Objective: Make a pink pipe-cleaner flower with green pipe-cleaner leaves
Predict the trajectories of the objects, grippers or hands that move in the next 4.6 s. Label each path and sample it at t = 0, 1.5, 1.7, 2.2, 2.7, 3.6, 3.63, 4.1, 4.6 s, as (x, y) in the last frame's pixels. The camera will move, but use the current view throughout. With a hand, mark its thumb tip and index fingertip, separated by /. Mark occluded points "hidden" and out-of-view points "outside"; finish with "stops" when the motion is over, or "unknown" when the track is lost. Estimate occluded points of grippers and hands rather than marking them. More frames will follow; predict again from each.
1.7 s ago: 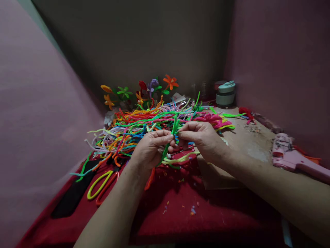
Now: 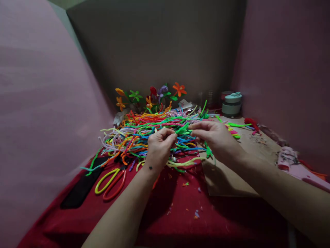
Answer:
green pipe-cleaner leaf: (183, 130) (166, 135) (160, 127) (155, 134) (157, 142) (179, 130) (179, 130) (199, 131) (203, 127)
pink pipe-cleaner flower: (211, 126) (211, 126) (211, 126) (211, 126) (211, 126) (211, 126) (211, 126) (211, 126) (225, 116)
left hand: (177, 135)/(178, 138) (161, 131)/(159, 115) (161, 135)/(160, 134) (164, 145)/(164, 146) (155, 132)/(156, 135) (162, 154)/(164, 157) (163, 154)/(164, 157) (201, 135)/(202, 143) (205, 133)/(202, 139)
right hand: (188, 134)/(187, 134) (176, 147)/(182, 152) (171, 144)/(176, 150) (163, 152)/(167, 155) (164, 157)/(167, 161) (201, 132)/(203, 136) (205, 133)/(206, 138) (211, 144)/(216, 147) (216, 137)/(220, 139)

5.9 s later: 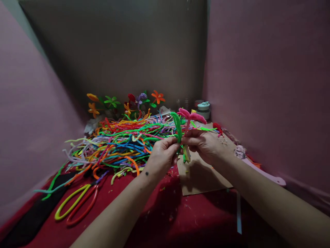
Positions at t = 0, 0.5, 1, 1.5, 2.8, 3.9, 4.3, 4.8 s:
green pipe-cleaner leaf: (177, 125) (166, 125) (167, 124) (169, 124) (175, 127) (177, 129) (185, 127) (191, 134)
pink pipe-cleaner flower: (191, 116) (177, 116) (176, 116) (177, 115) (184, 115) (183, 116) (181, 114) (183, 118)
small pale tape roll: (186, 154) (171, 155) (180, 155) (183, 156) (186, 156) (186, 154) (186, 155) (185, 160)
left hand: (183, 144)/(187, 144) (172, 147)/(178, 145) (173, 147)/(177, 145) (173, 146)/(173, 153) (175, 147)/(177, 151) (175, 148)/(177, 150) (177, 150)/(175, 156) (173, 158)/(176, 163)
right hand: (182, 140)/(185, 139) (170, 140)/(171, 138) (173, 150)/(165, 144) (171, 146)/(168, 143) (175, 145)/(173, 151) (175, 147)/(174, 145) (176, 148)/(175, 145) (175, 153)/(171, 150)

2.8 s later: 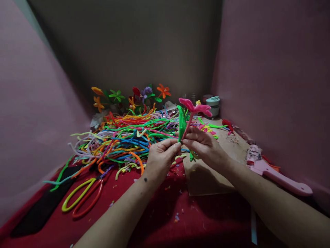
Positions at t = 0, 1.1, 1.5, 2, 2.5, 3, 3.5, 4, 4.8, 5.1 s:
green pipe-cleaner leaf: (182, 122) (185, 125) (194, 123) (201, 130) (189, 121) (136, 108) (131, 110) (137, 117) (127, 111) (126, 116)
pink pipe-cleaner flower: (194, 109) (195, 109) (192, 106) (196, 111) (188, 104) (134, 88) (124, 96) (139, 102) (134, 98) (130, 100)
small pale tape roll: (195, 154) (195, 153) (196, 154) (196, 159) (183, 147) hidden hidden hidden hidden (144, 139)
left hand: (183, 144)/(184, 148) (183, 145)/(185, 147) (185, 148)/(183, 154) (181, 157)/(183, 162) (172, 141)/(174, 141) (134, 127)/(133, 134) (130, 131)/(132, 134) (138, 134)/(139, 138) (134, 132)/(135, 138) (132, 136)/(134, 144)
right hand: (183, 142)/(180, 148) (183, 144)/(181, 142) (184, 146)/(183, 142) (184, 152)/(179, 148) (171, 136)/(171, 135) (127, 121)/(128, 120) (130, 131)/(124, 127) (135, 131)/(135, 129) (134, 132)/(134, 130) (133, 137)/(129, 137)

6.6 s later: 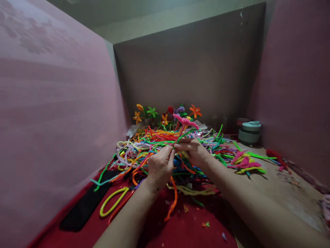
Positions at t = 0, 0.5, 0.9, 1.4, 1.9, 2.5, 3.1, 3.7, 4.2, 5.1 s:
green pipe-cleaner leaf: (186, 134) (186, 130) (182, 131) (177, 129) (175, 129) (174, 127) (176, 131) (181, 128) stops
pink pipe-cleaner flower: (186, 122) (186, 118) (189, 122) (186, 120) (185, 119) (184, 120) (183, 117) (179, 116) (184, 118) (189, 121)
left hand: (175, 152)/(177, 155) (177, 149)/(177, 153) (174, 149)/(174, 156) (171, 148)/(173, 153) (173, 150)/(175, 155) (170, 149)/(173, 150) (174, 149)/(175, 156) (171, 147)/(170, 154) (173, 148)/(174, 153) (173, 150)/(174, 152)
right hand: (176, 147)/(180, 148) (178, 149)/(176, 145) (175, 147)/(176, 145) (173, 148)/(172, 146) (177, 149)/(173, 147) (173, 148)/(172, 144) (174, 148)/(171, 146) (172, 147)/(170, 145) (173, 146)/(173, 145) (172, 146)/(171, 147)

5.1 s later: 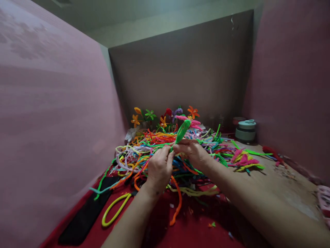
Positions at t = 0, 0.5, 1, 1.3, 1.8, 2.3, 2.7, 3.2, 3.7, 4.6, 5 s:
green pipe-cleaner leaf: (183, 130) (174, 128) (177, 128) (175, 129) (182, 125) (181, 124) (184, 123) (176, 124) (177, 124) (175, 127) (176, 128)
pink pipe-cleaner flower: (189, 122) (183, 120) (187, 121) (185, 121) (178, 114) (176, 110) (182, 109) (179, 113) (184, 115) stops
right hand: (174, 148)/(173, 149) (175, 147)/(170, 147) (176, 148)/(173, 146) (172, 146)/(171, 147) (171, 146)/(170, 148) (171, 147)/(170, 155) (172, 145)/(171, 149) (168, 147)/(163, 146) (174, 148)/(169, 148) (175, 148)/(170, 150) (175, 147)/(169, 146)

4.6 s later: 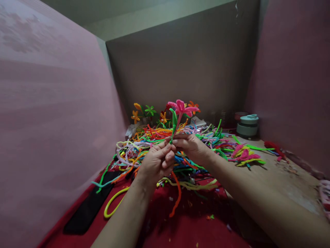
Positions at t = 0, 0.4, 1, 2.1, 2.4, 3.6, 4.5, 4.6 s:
green pipe-cleaner leaf: (174, 122) (175, 122) (177, 123) (180, 120) (181, 122) (176, 123) (163, 132) (165, 132)
pink pipe-cleaner flower: (182, 108) (183, 110) (183, 109) (178, 107) (179, 109) (182, 109) (158, 119) (161, 119)
left hand: (172, 144)/(175, 147) (174, 143)/(177, 149) (174, 143)/(175, 148) (170, 142)/(171, 148) (172, 144)/(175, 149) (174, 144)/(175, 150) (166, 148)/(165, 149) (167, 149)/(168, 149)
right hand: (174, 143)/(170, 144) (174, 142)/(168, 141) (173, 143)/(169, 149) (173, 142)/(169, 145) (174, 144)/(173, 143) (174, 143)/(172, 143) (164, 158)/(163, 164) (164, 158)/(161, 163)

